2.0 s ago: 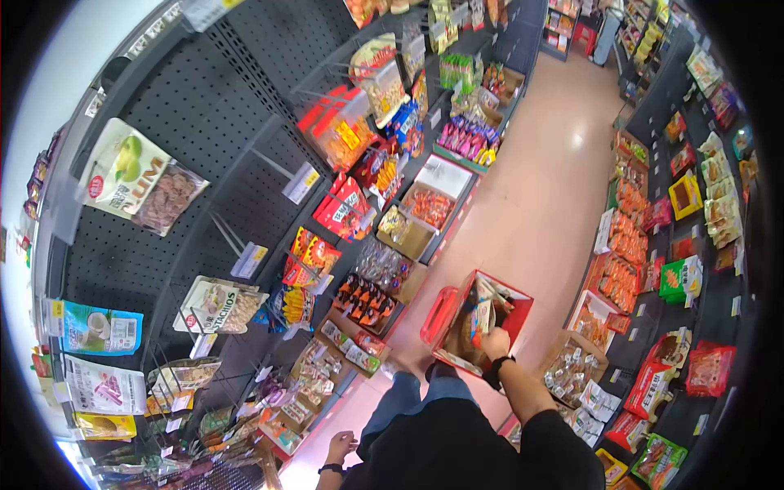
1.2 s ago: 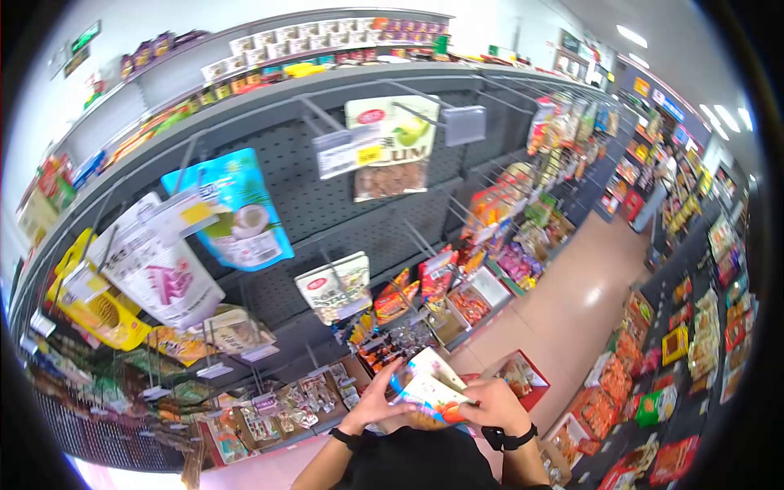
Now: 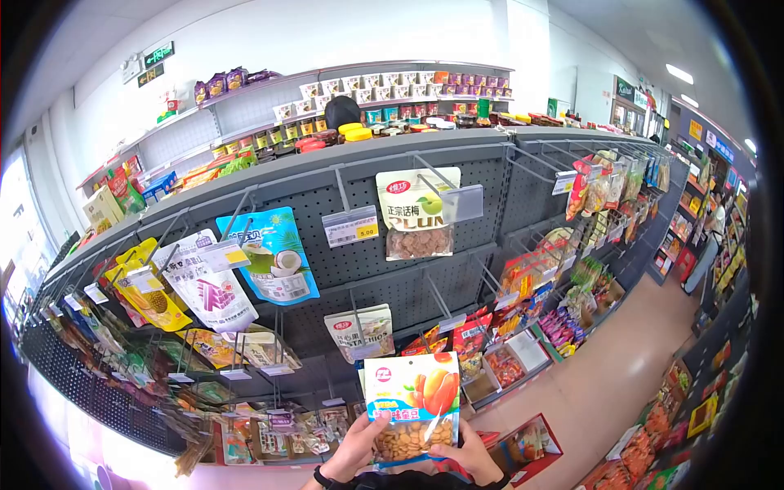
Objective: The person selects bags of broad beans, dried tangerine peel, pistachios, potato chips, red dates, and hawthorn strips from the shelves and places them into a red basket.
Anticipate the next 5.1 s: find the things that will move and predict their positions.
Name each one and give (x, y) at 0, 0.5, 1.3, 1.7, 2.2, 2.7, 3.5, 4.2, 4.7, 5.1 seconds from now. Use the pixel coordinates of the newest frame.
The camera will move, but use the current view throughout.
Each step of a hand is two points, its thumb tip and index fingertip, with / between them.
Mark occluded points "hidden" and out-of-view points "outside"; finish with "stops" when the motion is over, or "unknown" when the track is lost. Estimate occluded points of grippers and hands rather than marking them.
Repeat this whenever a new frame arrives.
blue and cream broad bean bag: (405, 386) (405, 383) (357, 311) (361, 304) (360, 295) (362, 296) (371, 303) (371, 309) (365, 294) (359, 268)
blue and cream broad bean bag: (412, 408) (439, 411) (447, 411) (450, 415) (446, 415) stops
left hand: (387, 414)/(395, 408) (393, 444)/(406, 423) (365, 374)/(349, 341) (365, 378)/(350, 338) (358, 358)/(346, 326) (358, 352)/(349, 324) (361, 353)/(353, 328) (364, 369)/(355, 341) (355, 348)/(350, 323) (345, 309)/(347, 294)
right hand: (433, 446)/(441, 417) (457, 446)/(457, 420) (463, 448)/(464, 417) (464, 451)/(466, 420) (462, 451)/(462, 419) (460, 451)/(460, 419) stops

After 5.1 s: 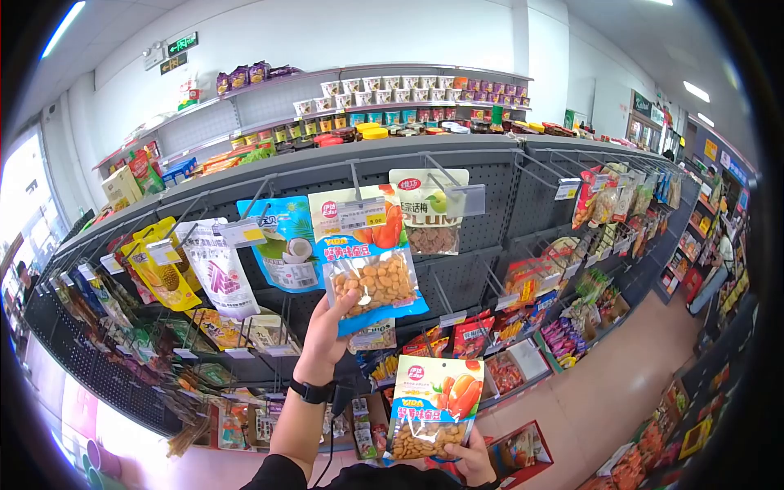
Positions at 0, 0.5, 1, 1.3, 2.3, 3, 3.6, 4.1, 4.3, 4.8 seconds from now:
blue and cream broad bean bag: (366, 257) (355, 237) (355, 237) (355, 237) (355, 237) (355, 237) hidden hidden hidden hidden
blue and cream broad bean bag: (434, 409) (436, 382) (373, 363) (368, 345) (371, 270) (368, 273) (354, 253) (359, 236) stops
left hand: (350, 295)/(353, 281) (367, 390)/(364, 362) (364, 410)/(354, 393) (357, 395)/(348, 376) (363, 324)/(353, 298) (364, 325)/(353, 302) (358, 301)/(345, 284) (372, 427)/(373, 426) (349, 467)/(345, 469) (338, 479)/(336, 479)
right hand: (446, 447)/(452, 418) (450, 426)/(458, 393) (418, 332)/(423, 301) (381, 249)/(376, 217) (384, 235)/(377, 183) (387, 246)/(379, 193) (397, 279)/(388, 225) (499, 432)/(501, 426) (520, 456)/(528, 449) (511, 460)/(510, 461)

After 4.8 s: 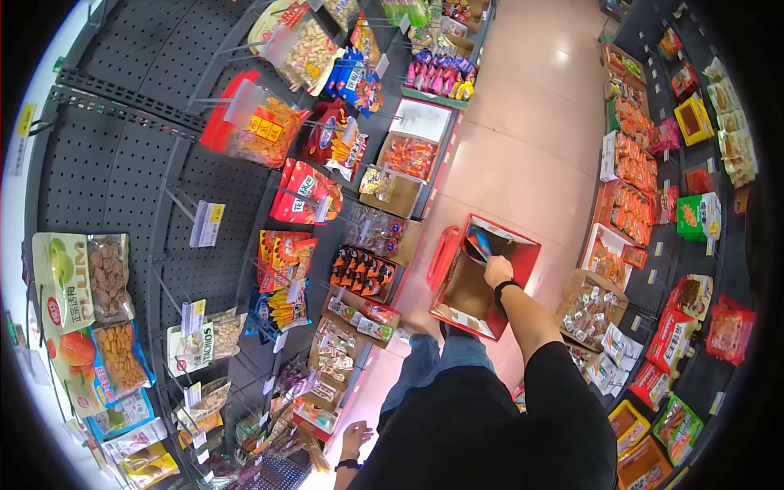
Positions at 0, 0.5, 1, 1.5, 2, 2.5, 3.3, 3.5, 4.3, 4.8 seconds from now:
blue and cream broad bean bag: (480, 245) (472, 287) (303, 425) (264, 467) (247, 445) (225, 425) (141, 436) (143, 436) (143, 437) (111, 442)
blue and cream broad bean bag: hidden hidden hidden hidden hidden (238, 438) (140, 471) (137, 470) (97, 461) hidden
left hand: (364, 424)/(365, 422) (346, 389)/(346, 383) (320, 425)/(275, 391) (263, 444)/(257, 433) (239, 450)/(232, 431) (265, 450)/(254, 433) (168, 485)/(153, 473) (166, 486)/(151, 472) outside/(96, 441) unknown
right hand: (489, 266)/(490, 265) (479, 297)/(484, 294) (361, 417)/(370, 408) (272, 454)/(254, 417) (296, 445)/(277, 408) (276, 432)/(258, 396) (189, 438)/(165, 399) (192, 438)/(167, 400) (190, 443)/(162, 399) (155, 452)/(127, 410)

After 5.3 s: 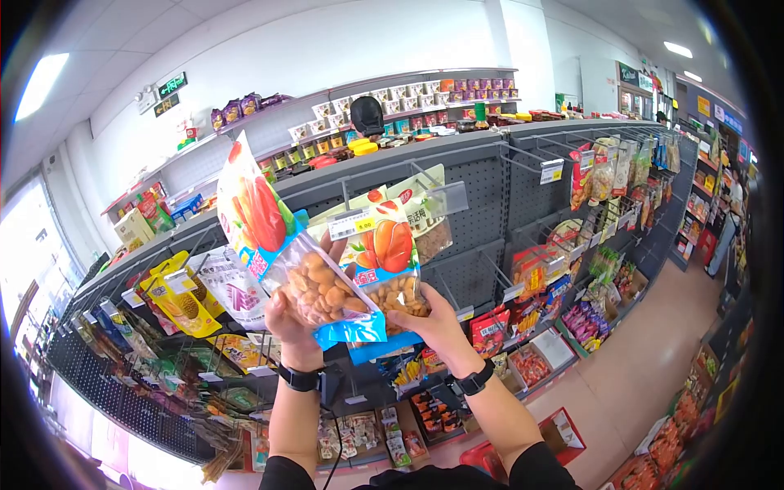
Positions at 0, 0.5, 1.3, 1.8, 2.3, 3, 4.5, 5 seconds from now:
blue and cream broad bean bag: (380, 269) (367, 258) (303, 227) (303, 227) (303, 227) hidden hidden hidden
blue and cream broad bean bag: (292, 251) (331, 340) (352, 350) (367, 305) (371, 289) (359, 267) (366, 293) (366, 293)
open red cardboard box: (556, 439) (556, 439) (556, 439) (556, 439) (556, 439) (556, 439) (533, 451) (498, 469)
red plastic stool: (480, 459) (480, 459) (480, 459) (480, 459) (480, 459) (480, 459) (481, 452) (450, 462)
left hand: (277, 296)/(315, 237) (325, 384)/(336, 348) (358, 381)/(356, 367) (368, 337)/(367, 323) (371, 316)/(371, 302) (361, 323)/(352, 310) (338, 488)/(337, 484) outside
right hand: (391, 314)/(400, 288) (405, 300)/(410, 288) (372, 249)/(368, 217) (364, 204)/(365, 200) (364, 204)/(367, 200) (411, 275)/(403, 254) (502, 468)/(506, 471) (470, 488)/(479, 481)

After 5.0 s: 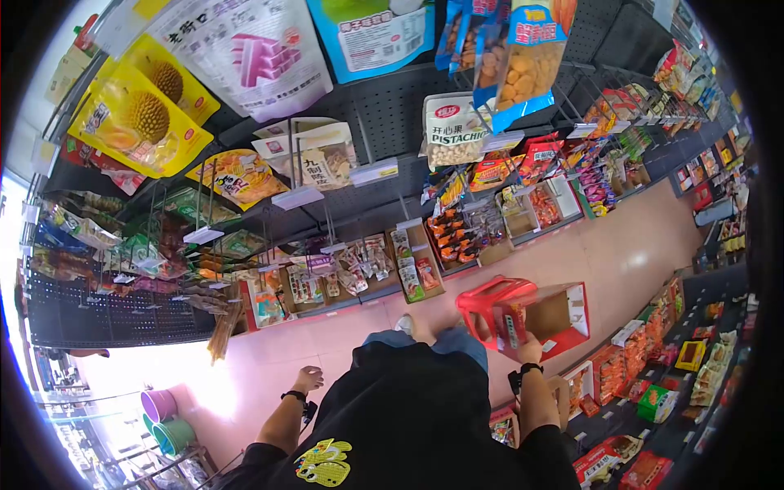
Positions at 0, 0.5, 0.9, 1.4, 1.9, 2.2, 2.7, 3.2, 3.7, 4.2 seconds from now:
dried tangerine peel bag: (316, 157) (316, 157) (316, 157) (316, 157) (316, 157) (316, 157) (316, 157) (320, 158) (308, 207) (300, 248)
open red cardboard box: (543, 321) (504, 351) (500, 342) (499, 340) (459, 359) stops
red plastic stool: (490, 305) (466, 318) (460, 321) (436, 334) (409, 336) (408, 333) stops
left hand: (322, 372)/(322, 369) (330, 378)/(331, 373) (319, 391)/(319, 387) (279, 381)/(281, 379) (282, 393)/(284, 391) (284, 387)/(285, 385) (288, 385)/(291, 382) (277, 379)/(279, 378) (265, 320)/(267, 312) (289, 279)/(300, 257)
right hand: (516, 341)/(522, 333) (468, 363)/(470, 356) (464, 365)/(468, 363) (462, 372)/(469, 364) (413, 381)/(419, 377) (413, 381)/(415, 379) (396, 307)/(402, 300) (346, 169)/(360, 153) (344, 202)/(349, 205) (345, 235)/(349, 237)

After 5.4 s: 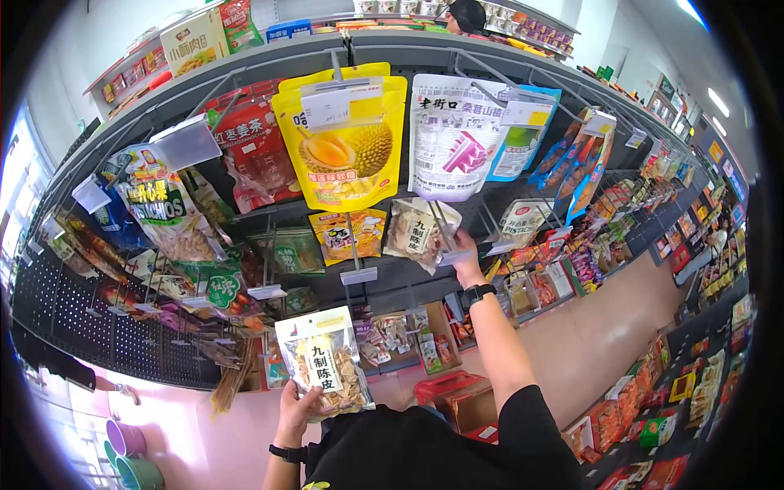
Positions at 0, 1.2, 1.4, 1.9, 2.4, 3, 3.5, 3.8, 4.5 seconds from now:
dried tangerine peel bag: (323, 364) (367, 353) (349, 337) (423, 323) hidden hidden hidden hidden hidden
dried tangerine peel bag: (421, 233) (443, 312) (411, 348) (423, 368) (489, 406) (531, 417) (492, 403) stops
left hand: (320, 388)/(312, 375) (362, 377)/(354, 365) (363, 372)/(359, 364) (406, 386)/(387, 364) (448, 422)/(458, 398) (483, 400)/(482, 386) (462, 402)/(456, 398) stops
right hand: (442, 237)/(443, 230) (469, 297)/(463, 292) (436, 328)/(429, 323) (441, 362)/(450, 352) (489, 424)/(496, 397) (520, 438)/(517, 440) (477, 413)/(474, 416) (471, 406)/(468, 409) (466, 402)/(472, 404)

